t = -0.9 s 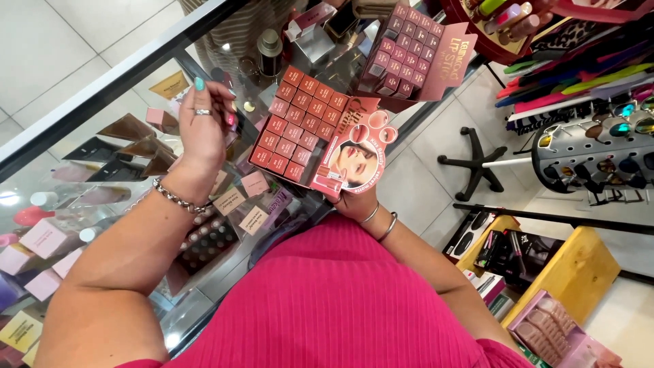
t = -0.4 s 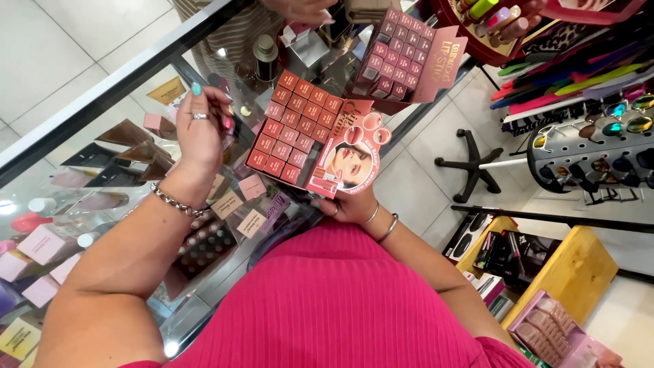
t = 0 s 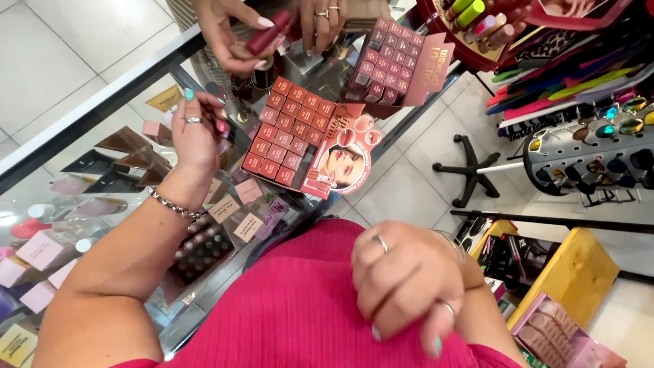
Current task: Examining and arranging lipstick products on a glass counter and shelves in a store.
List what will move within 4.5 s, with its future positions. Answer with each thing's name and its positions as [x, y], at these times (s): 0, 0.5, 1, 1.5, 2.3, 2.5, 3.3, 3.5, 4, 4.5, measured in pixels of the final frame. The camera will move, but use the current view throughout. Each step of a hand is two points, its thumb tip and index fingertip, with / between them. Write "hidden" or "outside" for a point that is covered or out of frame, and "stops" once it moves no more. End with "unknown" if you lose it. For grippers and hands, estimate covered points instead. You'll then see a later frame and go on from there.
right hand: [435, 354]/[376, 336] outside outside outside [418, 51]/[410, 44] [427, 46]/[416, 31] [324, 167]/[336, 173] [326, 164]/[337, 170] [326, 163]/[337, 169] [320, 168]/[337, 165]

